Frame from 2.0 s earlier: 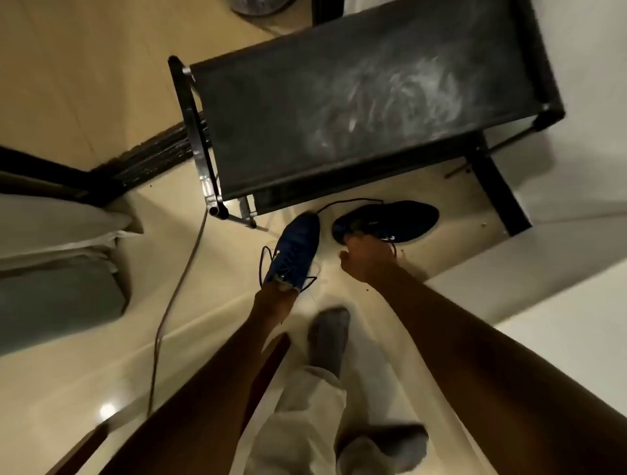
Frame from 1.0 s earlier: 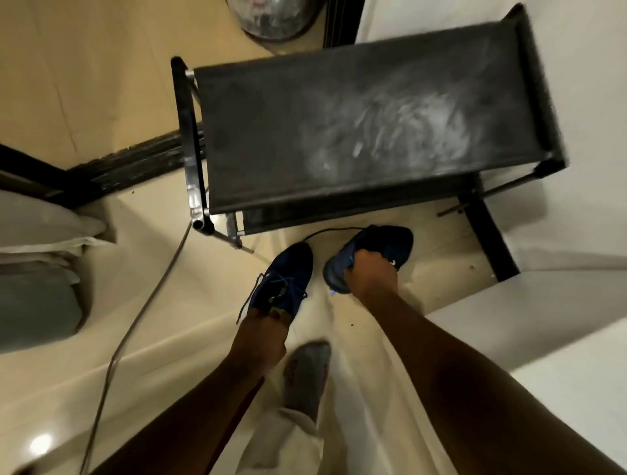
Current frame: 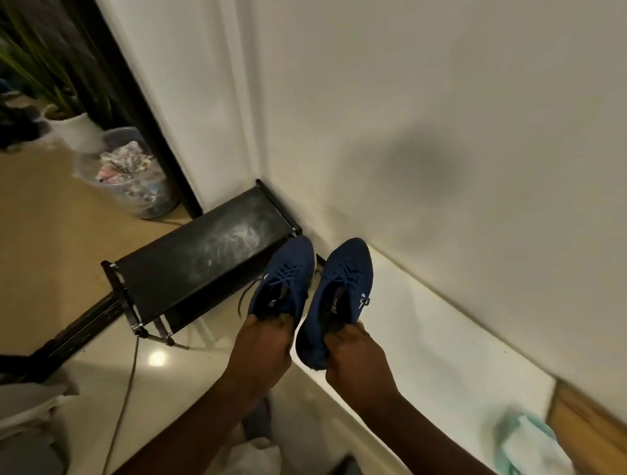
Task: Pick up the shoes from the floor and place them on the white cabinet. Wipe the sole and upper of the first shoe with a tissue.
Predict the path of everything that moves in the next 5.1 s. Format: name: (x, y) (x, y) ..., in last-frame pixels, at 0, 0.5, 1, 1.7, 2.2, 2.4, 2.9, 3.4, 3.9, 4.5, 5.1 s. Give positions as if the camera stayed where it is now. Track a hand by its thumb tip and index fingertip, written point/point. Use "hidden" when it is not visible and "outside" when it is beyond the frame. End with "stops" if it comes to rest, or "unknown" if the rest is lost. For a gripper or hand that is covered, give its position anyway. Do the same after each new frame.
navy blue sneaker: (283, 286) (385, 321) (389, 328) (368, 329) (383, 336) (380, 339) (379, 339) (382, 341) (374, 349) stops
navy blue sneaker: (337, 299) (448, 360) (434, 365) (497, 437) (468, 421) (442, 410) (448, 419) (443, 422) (449, 435) stops
white tissue: (537, 451) (537, 451) (537, 451) (537, 451) (537, 451) (537, 451) (537, 451) (537, 451) (537, 451) (539, 458) (558, 473)
left hand: (278, 362)/(286, 340) (361, 391)/(375, 375) (380, 377)/(383, 370) (356, 375)/(351, 380) (365, 379)/(361, 387) (363, 381)/(361, 388) (378, 384)/(372, 377) (374, 394)/(380, 379) outside/(476, 467) outside/(528, 472) (552, 473)/(530, 431)
right hand: (332, 378)/(324, 361) (437, 446)/(431, 424) (423, 420)/(419, 413) outside (451, 474)/(454, 459) (430, 458)/(432, 445) (440, 466)/(438, 450) (432, 465)/(437, 442) outside outside outside

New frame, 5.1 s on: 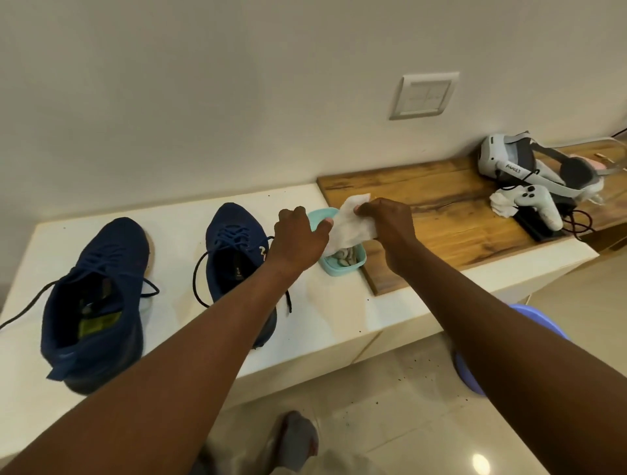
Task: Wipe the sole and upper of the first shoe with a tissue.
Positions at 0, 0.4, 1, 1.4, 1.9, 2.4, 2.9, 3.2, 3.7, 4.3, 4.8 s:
navy blue sneaker: (238, 264) (238, 264) (238, 264) (238, 264) (238, 264) (238, 264) (238, 264) (238, 264) (238, 264) (238, 264) (239, 277)
white tissue: (351, 225) (339, 226) (310, 259) (292, 264) (300, 244) (299, 261) (278, 243) (280, 254) (314, 278) (294, 258) (275, 281)
left hand: (330, 216)/(303, 212) (329, 210)/(327, 223) (278, 261)/(242, 238) (265, 270)/(261, 244) (260, 246)/(262, 239) (283, 272)/(278, 265) (285, 263)/(309, 264) (260, 257)/(282, 249) (258, 280)/(269, 287) (245, 262)/(241, 257) (263, 243)/(257, 254)
right hand: (359, 212)/(358, 215) (364, 197)/(339, 200) (331, 237)/(350, 223) (308, 280)/(307, 244) (322, 243)/(314, 232) (304, 258)/(311, 253) (260, 319)/(280, 238) (267, 313)/(286, 226) (308, 288)/(312, 265) (292, 258)/(289, 247) (276, 284)/(267, 274)

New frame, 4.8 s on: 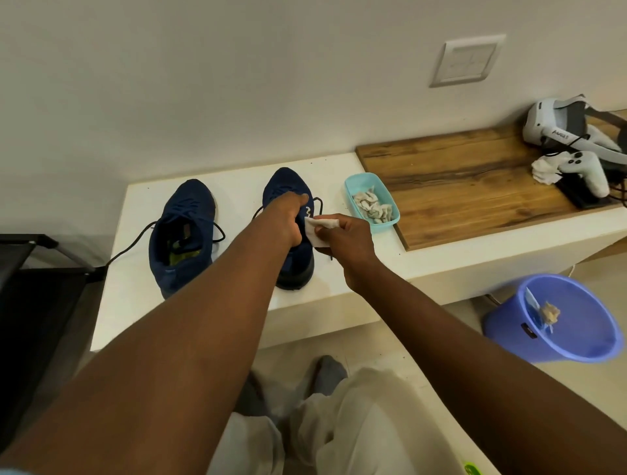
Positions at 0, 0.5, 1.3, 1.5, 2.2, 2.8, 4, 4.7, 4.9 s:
navy blue sneaker: (290, 225) hidden hidden hidden (45, 273) (120, 263) (71, 283) (32, 294) (19, 294)
white tissue: (318, 231) (335, 223) (339, 192) (318, 205) (273, 249) (279, 212) (282, 236) (278, 228) (257, 263)
left hand: (310, 198)/(304, 209) (318, 210)/(298, 208) (258, 227)/(265, 225) (255, 244)/(263, 249) (265, 249)/(255, 252) (263, 246)/(254, 251) (265, 256)/(254, 251) (269, 258)/(232, 240) (264, 267)/(235, 244)
right hand: (321, 230)/(314, 221) (337, 221)/(333, 208) (336, 188)/(336, 173) (317, 206)/(316, 189) (286, 261)/(268, 236) (294, 229)/(279, 207) (290, 261)/(279, 237) (284, 256)/(273, 235) (269, 269)/(248, 261)

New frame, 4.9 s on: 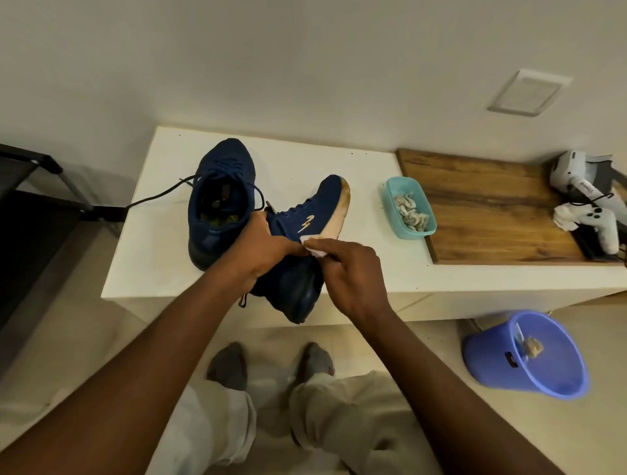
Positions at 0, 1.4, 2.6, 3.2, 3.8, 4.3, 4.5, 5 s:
white tissue: (312, 245) (362, 213) (346, 186) (358, 198) (333, 218) (335, 195) (332, 220) (328, 212)
left hand: (314, 250)/(279, 218) (312, 245)/(277, 194) (321, 246)/(313, 207) (322, 246)/(314, 206) (331, 252)/(315, 209) (334, 265)/(310, 208) (333, 264)/(313, 209) (335, 275)/(303, 203)
right hand: (324, 254)/(303, 241) (374, 210)/(371, 202) (357, 195)/(344, 182) (370, 196)/(355, 184) (340, 251)/(326, 223) (341, 225)/(327, 201) (331, 249)/(323, 218) (335, 235)/(320, 211)

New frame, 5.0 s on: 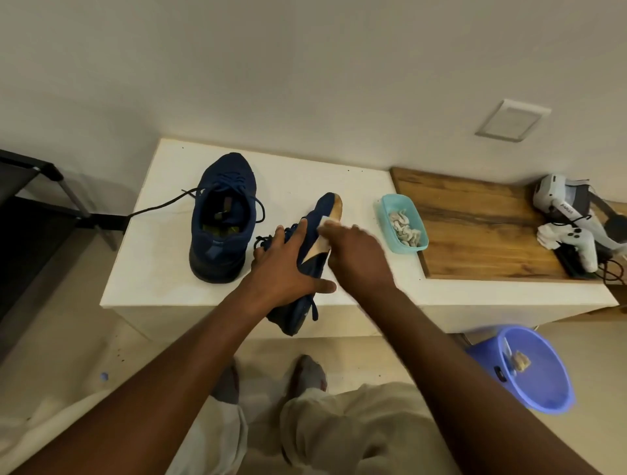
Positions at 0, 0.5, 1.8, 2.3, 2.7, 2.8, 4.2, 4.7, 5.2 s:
navy blue sneaker: (302, 261) (305, 261) (324, 263) (320, 264) (325, 261) (323, 263) (317, 264) (303, 260) (299, 260)
white tissue: (327, 226) (348, 220) (374, 241) (377, 257) (379, 238) (374, 233) (360, 214) (356, 218) (366, 220)
left hand: (333, 287)/(303, 217) (333, 285)/(303, 218) (345, 260)/(311, 276) (351, 256)/(327, 268) (332, 244)/(326, 248) (325, 237)/(324, 239) (316, 261)/(309, 224) (336, 280)/(348, 239) (328, 280)/(342, 240)
right hand: (333, 248)/(319, 225) (359, 220)/(345, 210) (379, 240)/(371, 230) (384, 255)/(378, 244) (385, 242)/(381, 228) (377, 242)/(376, 223) (367, 219)/(358, 209) (363, 223)/(353, 212) (377, 217)/(362, 213)

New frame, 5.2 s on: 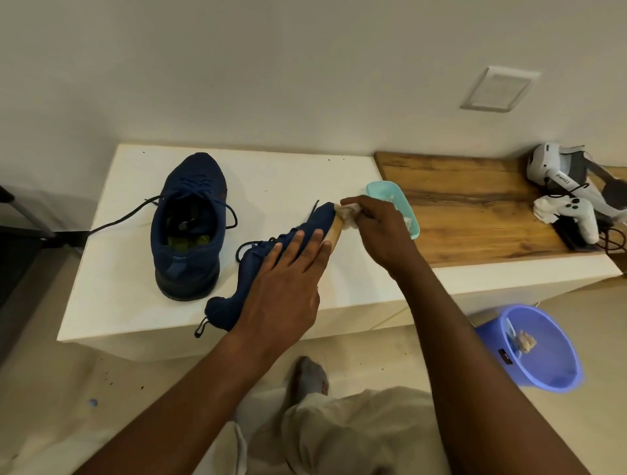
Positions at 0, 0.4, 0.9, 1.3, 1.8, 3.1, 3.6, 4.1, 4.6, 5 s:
white tissue: (348, 214) (342, 214) (346, 200) (340, 228) (336, 209) (344, 228) (325, 244) (360, 208) (347, 199) (350, 197)
right hand: (359, 211)/(342, 208) (351, 217)/(337, 206) (352, 199)/(341, 193) (348, 232)/(335, 218) (345, 216)/(331, 206) (361, 233)/(340, 213) (334, 248)/(316, 237) (369, 193)/(361, 195) (362, 174)/(356, 187) (346, 193)/(352, 187)

